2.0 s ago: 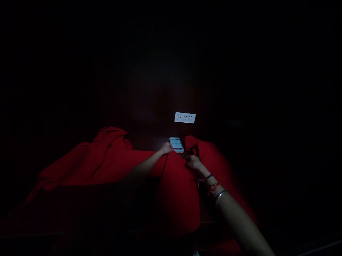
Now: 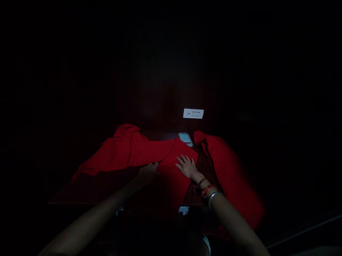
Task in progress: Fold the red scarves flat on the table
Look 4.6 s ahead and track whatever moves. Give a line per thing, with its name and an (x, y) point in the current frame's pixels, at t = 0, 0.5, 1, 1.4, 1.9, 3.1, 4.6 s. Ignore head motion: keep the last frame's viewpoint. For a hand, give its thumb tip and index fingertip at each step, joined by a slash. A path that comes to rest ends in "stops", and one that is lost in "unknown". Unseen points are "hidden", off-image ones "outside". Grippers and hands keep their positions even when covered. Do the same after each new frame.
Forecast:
red fringed scarf: (159, 154) (156, 156) (155, 156) (158, 156) (158, 156) (158, 161) (172, 159)
left hand: (158, 173)/(157, 165) (151, 169)/(155, 165) (145, 171)/(145, 174) (154, 167)/(159, 158) (165, 190)/(170, 171) (151, 151)/(154, 145) (160, 160)/(161, 154)
right hand: (176, 164)/(177, 157) (174, 165)/(174, 159) (170, 165)/(169, 164) (190, 150)/(189, 147) (174, 161)/(175, 154) (156, 150)/(155, 149) (220, 150)/(219, 150)

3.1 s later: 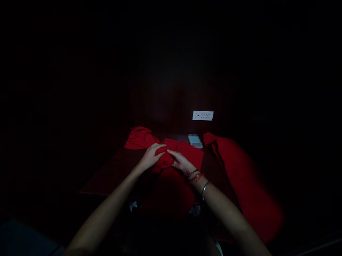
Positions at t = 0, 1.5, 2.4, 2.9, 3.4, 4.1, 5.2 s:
red fringed scarf: (169, 161) (182, 159) (180, 159) (181, 157) (182, 158) (185, 159) (178, 162)
left hand: (163, 151)/(165, 145) (170, 160)/(171, 155) (176, 158)/(171, 149) (179, 152)/(177, 146) (178, 153)/(178, 147) (178, 160)/(177, 152) (173, 156)/(168, 150)
right hand: (167, 150)/(166, 149) (231, 151)/(230, 151) (184, 161)/(186, 154) (183, 155)/(186, 150) (190, 154)/(191, 146) (253, 157)/(245, 151) (181, 160)/(184, 151)

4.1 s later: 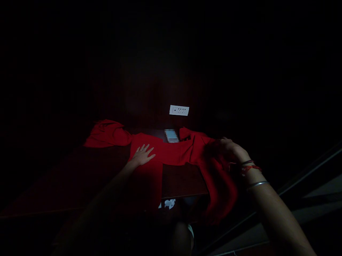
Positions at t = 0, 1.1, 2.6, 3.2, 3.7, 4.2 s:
red fringed scarf: (161, 154) (154, 158) stops
left hand: (155, 155)/(153, 148) (149, 152)/(144, 145) unknown
right hand: (220, 148)/(215, 143) (158, 155)/(160, 146) (152, 158)/(157, 149) (153, 158)/(156, 150) (161, 150)/(165, 144) (157, 154)/(163, 148)

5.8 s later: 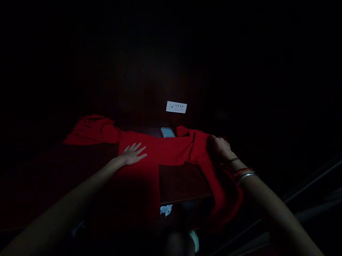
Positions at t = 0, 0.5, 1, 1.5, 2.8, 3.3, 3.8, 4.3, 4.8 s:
red fringed scarf: (158, 153) (153, 155) (153, 153) (152, 156) (144, 156) (148, 155) (149, 156) (148, 156) (143, 156)
left hand: (147, 155)/(145, 147) (146, 158)/(148, 148) (146, 157)/(147, 157) (145, 159)/(146, 150) (142, 153)/(137, 144) (143, 153)/(138, 144) unknown
right hand: (216, 143)/(212, 138) (161, 164)/(157, 161) (161, 160)/(157, 154) (159, 156)/(156, 151) (145, 150)/(149, 143) (151, 148)/(155, 141) (156, 151)/(161, 145) (151, 156)/(154, 148) unknown

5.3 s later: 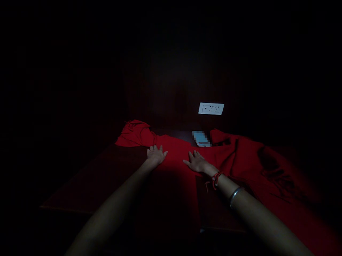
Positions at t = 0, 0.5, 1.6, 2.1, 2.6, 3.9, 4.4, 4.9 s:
red fringed scarf: (178, 161) (182, 161) (186, 164) (193, 170) (199, 171) (285, 182) (216, 114) (171, 158)
left hand: (167, 151)/(161, 145) (174, 155)/(169, 148) (176, 155)/(170, 149) (184, 163)/(181, 153) (183, 163)/(183, 152) (265, 169)/(260, 162) (187, 83)/(186, 78) (148, 169)/(149, 152)
right hand: (182, 160)/(190, 152) (188, 155)/(191, 153) (189, 146)/(192, 146) (197, 152)/(201, 150) (208, 148)/(207, 147) outside (265, 89)/(265, 89) unknown

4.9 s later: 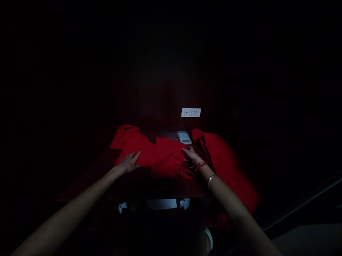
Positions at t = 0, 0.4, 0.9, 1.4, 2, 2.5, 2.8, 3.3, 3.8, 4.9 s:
red fringed scarf: (159, 155) (160, 155) (160, 155) (162, 161) (163, 164) (165, 167) (166, 164) (172, 161) (170, 160) (171, 163)
left hand: (141, 165)/(140, 152) (135, 153)/(143, 146) (153, 165)/(149, 159) (157, 166)/(155, 165) (162, 179)/(154, 165) (156, 182)/(156, 168) (163, 165)/(163, 156) (173, 160)/(169, 152) (168, 154)/(164, 148) (166, 160)/(169, 151)

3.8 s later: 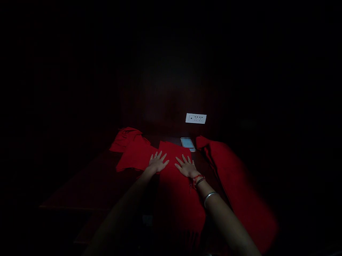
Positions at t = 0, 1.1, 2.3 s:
left hand: (169, 161)/(166, 154) (166, 168)/(170, 158) (171, 164)/(174, 163)

